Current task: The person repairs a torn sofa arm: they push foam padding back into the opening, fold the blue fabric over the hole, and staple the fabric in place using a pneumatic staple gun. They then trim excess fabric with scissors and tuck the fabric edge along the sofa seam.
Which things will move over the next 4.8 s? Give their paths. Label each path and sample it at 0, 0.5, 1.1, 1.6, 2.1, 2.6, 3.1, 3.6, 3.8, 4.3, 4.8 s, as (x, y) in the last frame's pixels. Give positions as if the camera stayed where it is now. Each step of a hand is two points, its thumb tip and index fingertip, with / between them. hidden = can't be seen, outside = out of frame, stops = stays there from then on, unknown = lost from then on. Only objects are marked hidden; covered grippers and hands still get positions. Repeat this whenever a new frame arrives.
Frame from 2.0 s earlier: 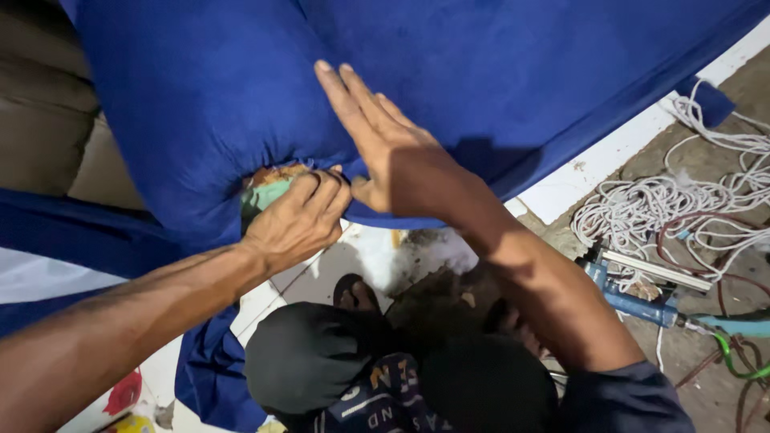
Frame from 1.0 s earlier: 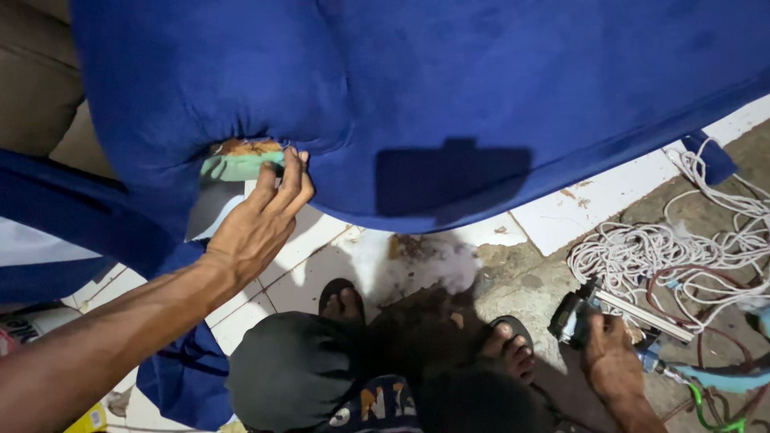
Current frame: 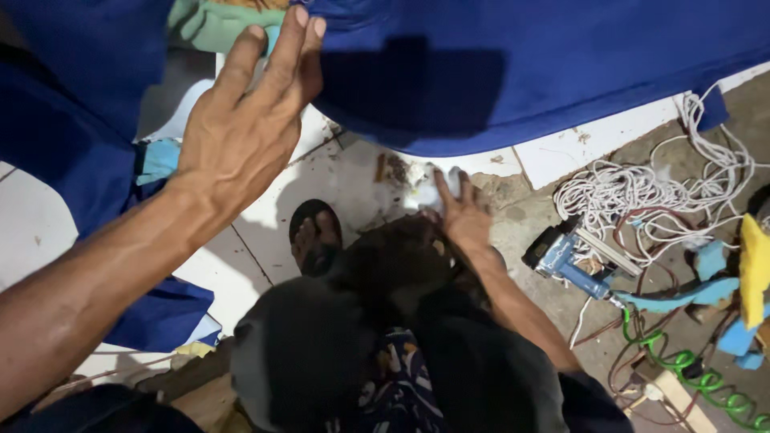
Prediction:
wad of white stuffing: (436, 190) (444, 213) (296, 79) (315, 58) (334, 37) (330, 36) (335, 52) (343, 61) (347, 54) (353, 41) (351, 37)
blue sofa arm fabric cover: (120, 48) outside outside outside outside outside outside outside outside outside outside
left hand: (278, 102)/(299, 41) (364, 75)/(323, 33) (429, 90)/(420, 106) (426, 101)/(414, 106) (386, 85)/(370, 55) (350, 100)/(346, 70) (314, 62)/(316, 126) (288, 131)/(271, 73) (362, 131)/(345, 60) (335, 34)/(369, 53) (370, 134)/(359, 66)
right hand: (440, 214)/(447, 182) (499, 215)/(502, 182) (422, 75)/(383, 45) (454, 92)/(458, 81) (423, 145)/(439, 85) (363, 92)/(384, 86) (357, 105)/(380, 93) (363, 103)/(380, 94) (365, 106)/(381, 92) (371, 104)/(377, 82) (364, 92)/(386, 91)

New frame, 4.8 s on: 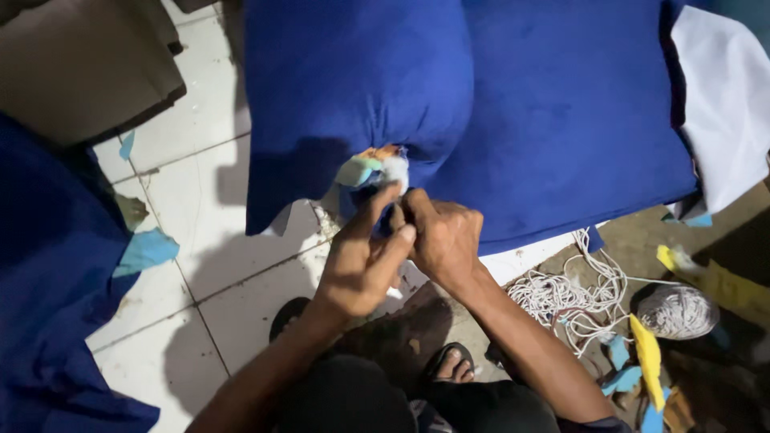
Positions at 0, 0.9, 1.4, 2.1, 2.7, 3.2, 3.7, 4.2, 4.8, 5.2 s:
blue pneumatic staple gun: (523, 352) (523, 352) (523, 352) (523, 352) (523, 352) (523, 352) (523, 352) (523, 352) (520, 350) (480, 253)
wad of white stuffing: (393, 173) (394, 157) hidden hidden hidden hidden hidden hidden hidden hidden
blue sofa arm fabric cover: (359, 90) (356, 80) (354, 81) (354, 82) (356, 86) (356, 92) (352, 88) (345, 88) (345, 78) (357, 83)
left hand: (403, 240)/(393, 191) (399, 189)/(386, 171) (405, 189)/(394, 215) (421, 204)/(419, 197) (406, 197)/(393, 192) (365, 204)/(378, 181) (388, 190)/(375, 169) (365, 173)/(369, 165) (366, 176)/(376, 158) (375, 182)/(371, 172)
right hand: (393, 209)/(409, 210) (395, 212)/(410, 205) (424, 217)/(416, 188) (427, 227)/(423, 208) (438, 205)/(435, 186) (413, 196)/(424, 188) (407, 178)/(412, 173) (479, 293)/(492, 295) (510, 359)/(521, 327) (499, 307)/(483, 231)

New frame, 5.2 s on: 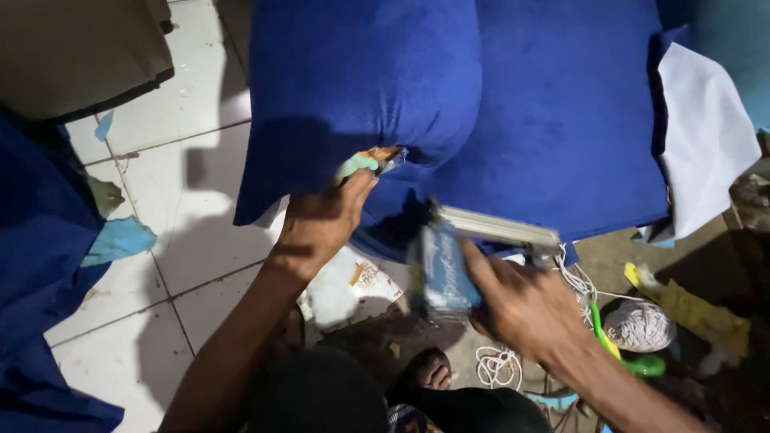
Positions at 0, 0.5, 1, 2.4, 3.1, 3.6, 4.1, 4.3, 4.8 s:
blue pneumatic staple gun: (469, 262) (413, 212) (424, 235) (447, 294) (479, 346) (481, 349) (493, 355) (498, 358) (513, 366)
blue sofa arm fabric cover: (365, 87) (366, 104) (365, 92) (361, 70) (324, 33) (325, 43) (334, 49) (330, 53) (410, 124)
left hand: (371, 186)/(367, 176) (363, 195)/(371, 186) (374, 183)/(374, 176) (373, 184)/(363, 179) (366, 180)/(358, 161) (35, 44)/outside outside outside (329, 107)/(384, 94)
right hand: (483, 316)/(473, 241) (437, 279)/(419, 216) (440, 261)/(423, 215) (452, 316)/(435, 267) (456, 358)/(474, 341) (473, 332)/(494, 322) unknown

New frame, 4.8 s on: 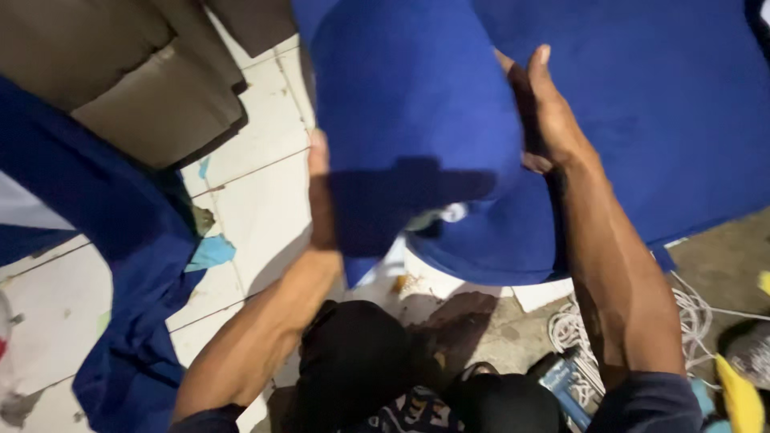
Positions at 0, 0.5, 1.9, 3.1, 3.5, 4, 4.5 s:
blue sofa arm fabric cover: (415, 132) (484, 142) (430, 127) (426, 126) (440, 129) (441, 137) (460, 147)
left hand: (310, 128)/(373, 109) (378, 143)/(442, 134) (466, 222)/(467, 213) (459, 220)/(462, 209) (455, 203)/(458, 210) (472, 230)/(475, 223) (409, 184)/(420, 108)
right hand: (544, 53)/(480, 65) (433, 292)/(461, 256) (470, 231)/(470, 224) (459, 232)/(470, 221) (524, 378)/(531, 362) (525, 355)/(536, 337) (432, 249)/(429, 251)

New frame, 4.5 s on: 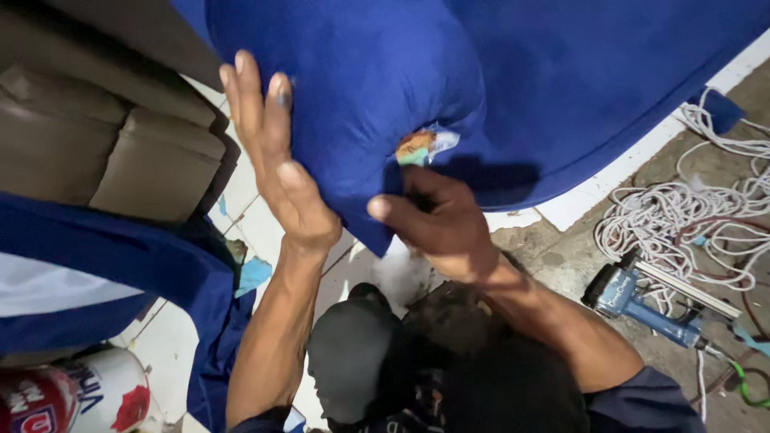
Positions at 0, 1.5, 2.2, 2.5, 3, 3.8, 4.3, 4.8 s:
blue pneumatic staple gun: (644, 301) (646, 301) (459, 236) (442, 244) (430, 232) (532, 267) stops
blue sofa arm fabric cover: (355, 96) (354, 73) (350, 73) (354, 69) (352, 74) (354, 86) stops
left hand: (291, 158)/(274, 80) (368, 174)/(280, 142) (369, 178)/(313, 153) (382, 188)/(316, 143) (371, 160)/(333, 131) (302, 179)/(275, 104) (308, 185)/(285, 109) (314, 188)/(283, 114)
right hand: (371, 209)/(379, 211) (618, 302)/(616, 282) (451, 274)/(445, 252) (435, 279)/(428, 248) (431, 273)/(444, 226) (434, 283)/(427, 240) (384, 217)/(394, 199) (391, 190)/(380, 184)

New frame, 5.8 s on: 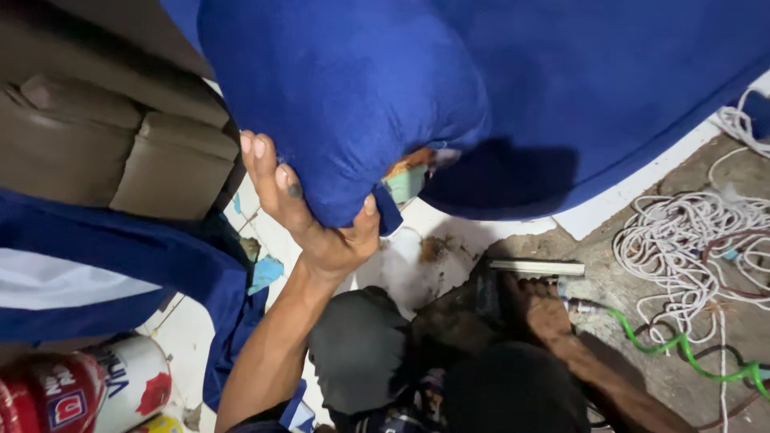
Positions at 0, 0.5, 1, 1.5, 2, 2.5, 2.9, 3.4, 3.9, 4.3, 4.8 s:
blue pneumatic staple gun: (523, 289) (453, 246) (442, 236) (445, 234) (451, 268) (469, 312) (469, 312) (469, 312) (469, 312) (469, 312) (472, 301)
blue sofa arm fabric cover: (343, 102) (345, 97) (347, 96) (345, 83) (342, 84) (344, 106) (350, 107) (344, 109) (340, 100) stops
left hand: (366, 198)/(280, 172) (361, 194)/(277, 172) (364, 195)/(286, 173) (360, 193)/(282, 171) (362, 182)/(283, 156) (261, 176)/(239, 106) (284, 197)/(257, 131) (280, 203)/(260, 138) (383, 211)/(274, 192) (378, 200)/(273, 196) (377, 195)/(275, 193)
right hand: (511, 313)/(510, 281) (447, 299)/(445, 291) (432, 262)/(422, 262) (434, 264)/(427, 265) (455, 307)/(457, 270) (439, 295)/(433, 254) (385, 232)/(411, 221) (390, 226)/(392, 213) (393, 204)/(384, 188) (447, 252)/(443, 238) (480, 324)/(474, 296)

